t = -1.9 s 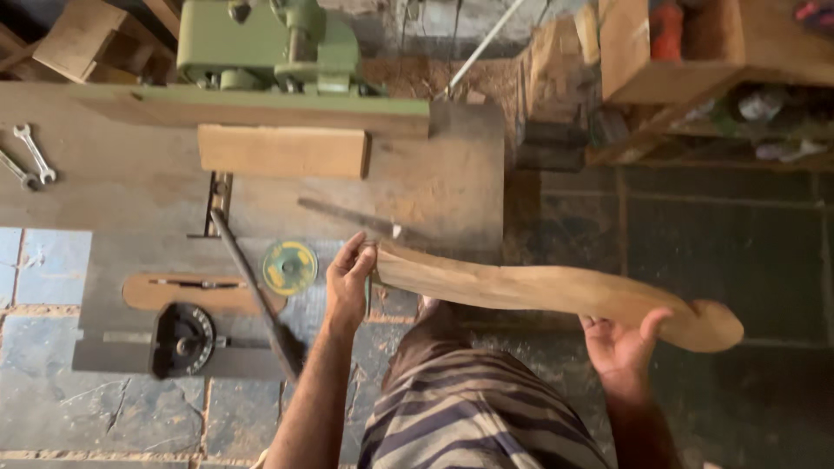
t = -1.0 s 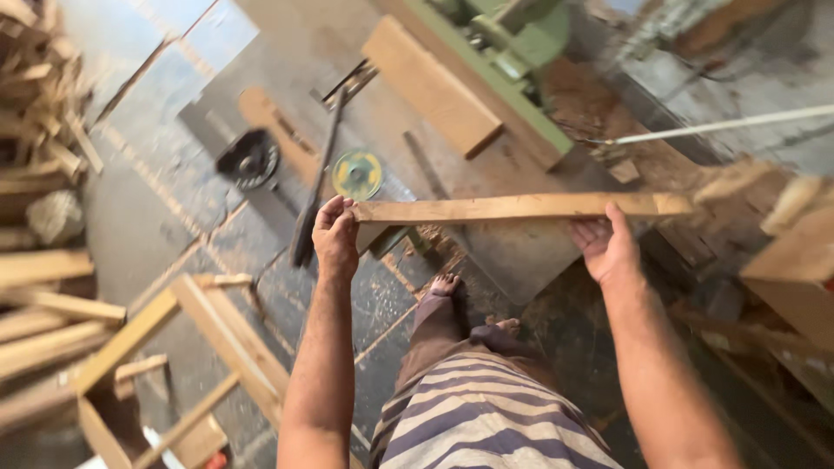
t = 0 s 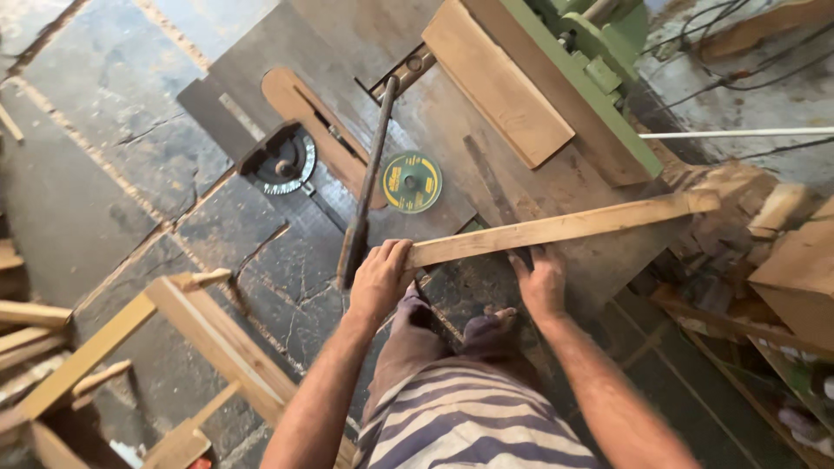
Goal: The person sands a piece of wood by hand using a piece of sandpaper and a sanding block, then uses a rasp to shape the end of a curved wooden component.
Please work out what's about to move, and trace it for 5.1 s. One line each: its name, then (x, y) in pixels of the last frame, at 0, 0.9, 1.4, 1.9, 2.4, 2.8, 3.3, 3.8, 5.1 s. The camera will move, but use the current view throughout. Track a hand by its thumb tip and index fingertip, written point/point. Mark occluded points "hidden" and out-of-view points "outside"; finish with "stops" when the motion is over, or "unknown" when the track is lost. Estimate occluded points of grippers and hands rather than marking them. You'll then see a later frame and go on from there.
long curved wooden piece: (554, 228) (604, 212) (613, 212) (621, 201) (617, 202) (614, 204) (617, 201) (609, 198) (611, 196)
flat metal hand rasp: (496, 198) (496, 198) (549, 301) (548, 243) (513, 243) (510, 245) (511, 207) (499, 233) (505, 200)
left hand: (419, 268)/(411, 240) (477, 239)/(469, 212) (482, 235)/(474, 211) (485, 231)/(463, 208) (483, 230)/(469, 204) (484, 231)/(472, 207) (482, 229)/(469, 207) (475, 224)/(466, 207) (480, 220)/(466, 199)
right hand: (513, 257)/(530, 238) (511, 276)/(543, 254) (538, 326)/(544, 310) (530, 273)/(537, 249) (512, 270)/(518, 247) (509, 274)/(515, 253) (515, 251)/(521, 228) (504, 270)/(509, 245) (508, 243)/(515, 219)

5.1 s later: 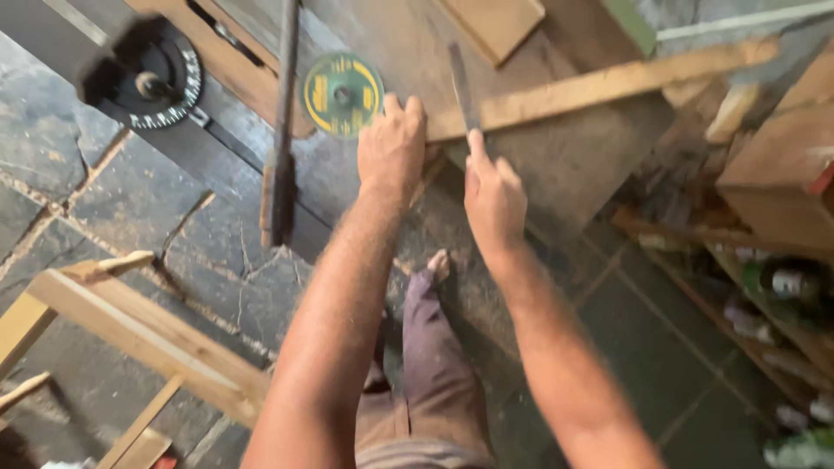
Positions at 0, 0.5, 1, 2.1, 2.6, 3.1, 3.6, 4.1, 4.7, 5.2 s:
flat metal hand rasp: (464, 94) (462, 151) (472, 102) (469, 122) (471, 127) (470, 132) (466, 119) (492, 98) (469, 122) (465, 84)
left hand: (432, 144)/(412, 117) (430, 144)/(413, 119) (434, 145)/(415, 120) (430, 145)/(413, 119) (431, 147)/(415, 119) (431, 146)/(412, 117) (420, 126)/(411, 114) (434, 141)/(412, 103) stops
right hand: (469, 166)/(475, 134) (468, 198)/(475, 166) (477, 175)/(483, 144) (473, 193)/(479, 163) (478, 197)/(483, 166) (476, 198)/(482, 168) (473, 192)/(478, 161) (494, 171)/(500, 141) (479, 188)/(483, 162) (468, 159)/(474, 127)

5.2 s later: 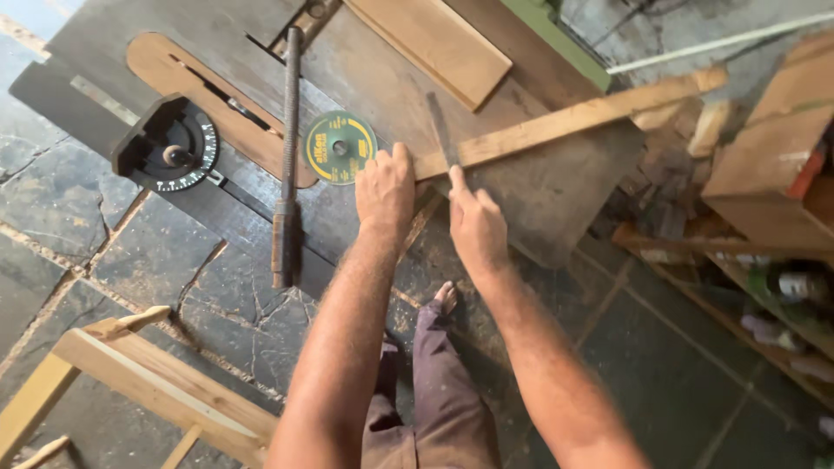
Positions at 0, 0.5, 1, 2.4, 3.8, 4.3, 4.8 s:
flat metal hand rasp: (443, 134) (448, 180) (444, 136) (444, 131) (475, 112) (470, 147) (484, 179)
right hand: (453, 198)/(456, 170) (460, 221)/(461, 193) (454, 201)/(456, 173) (456, 205)/(456, 176) (482, 186)/(484, 158) (478, 205)/(482, 175) (494, 225)/(498, 196)

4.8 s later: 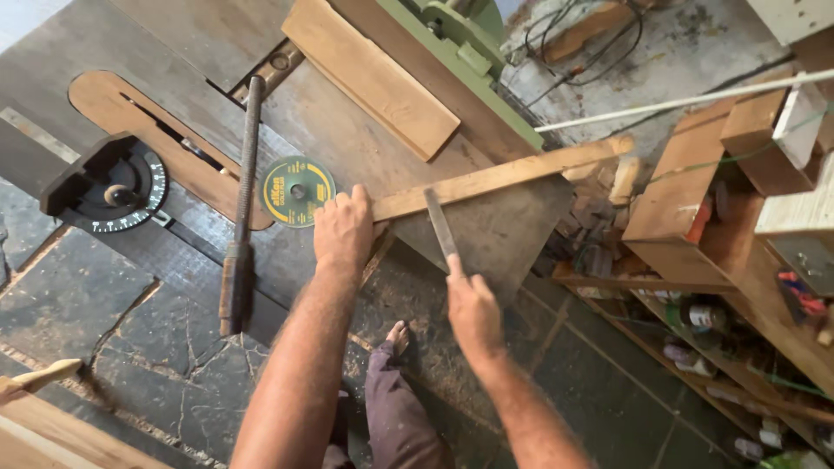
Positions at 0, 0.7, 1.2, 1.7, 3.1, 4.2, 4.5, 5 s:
flat metal hand rasp: (442, 228) (446, 215) (435, 224) (439, 194) (463, 170) (394, 197) (390, 186) (368, 202)
left hand: (386, 223)/(359, 203) (387, 225)/(360, 204) (386, 226)/(358, 206) (385, 228)/(361, 206) (379, 229)/(357, 208) (371, 228)/(345, 210) (368, 228)/(344, 210) (362, 226)/(340, 215)
right hand: (451, 272)/(455, 244) (456, 252)/(462, 229) (446, 263)/(448, 239) (451, 248)/(451, 225) (463, 235)/(465, 212) (400, 262)/(402, 236) (398, 247)/(400, 222) (375, 267)/(377, 239)

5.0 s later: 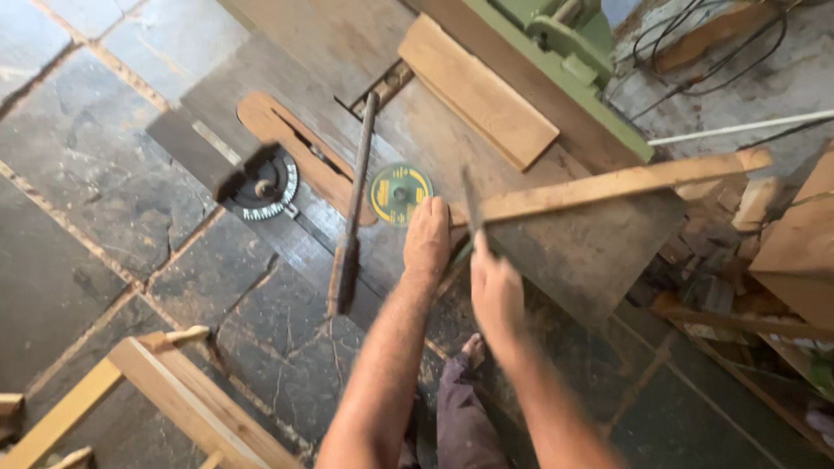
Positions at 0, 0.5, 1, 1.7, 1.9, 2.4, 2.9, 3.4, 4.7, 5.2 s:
flat metal hand rasp: (472, 203) (456, 219) (452, 186) (459, 208) (469, 198) (470, 238) (471, 225) (470, 195) (525, 183) (498, 193)
right hand: (473, 263)/(478, 238) (461, 267)/(464, 241) (457, 247)/(461, 222) (466, 264)/(472, 239) (472, 259)/(477, 233) (475, 286)/(480, 258) (480, 275)/(484, 249) (480, 253)/(482, 227) (527, 241)/(530, 215) (499, 246)/(502, 224)

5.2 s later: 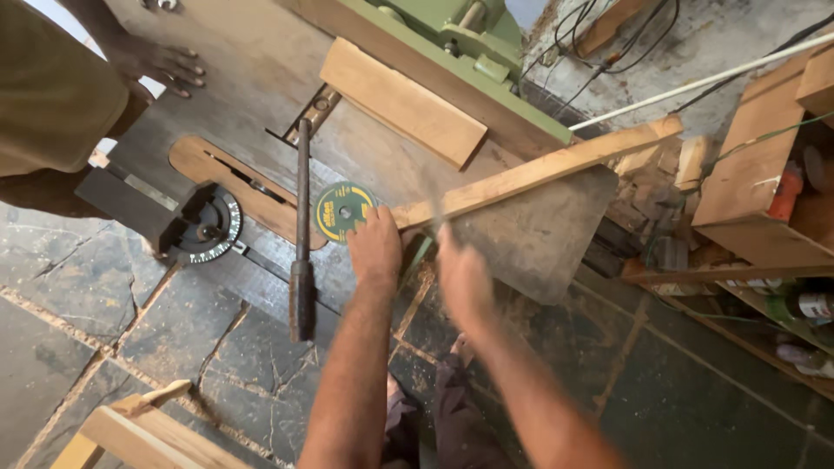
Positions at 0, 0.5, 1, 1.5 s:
flat metal hand rasp: (434, 199) (424, 240) (456, 196) (446, 182)
right hand: (443, 250)/(444, 229) (446, 281)/(446, 256) (473, 251)/(470, 226) (461, 241)/(459, 218)

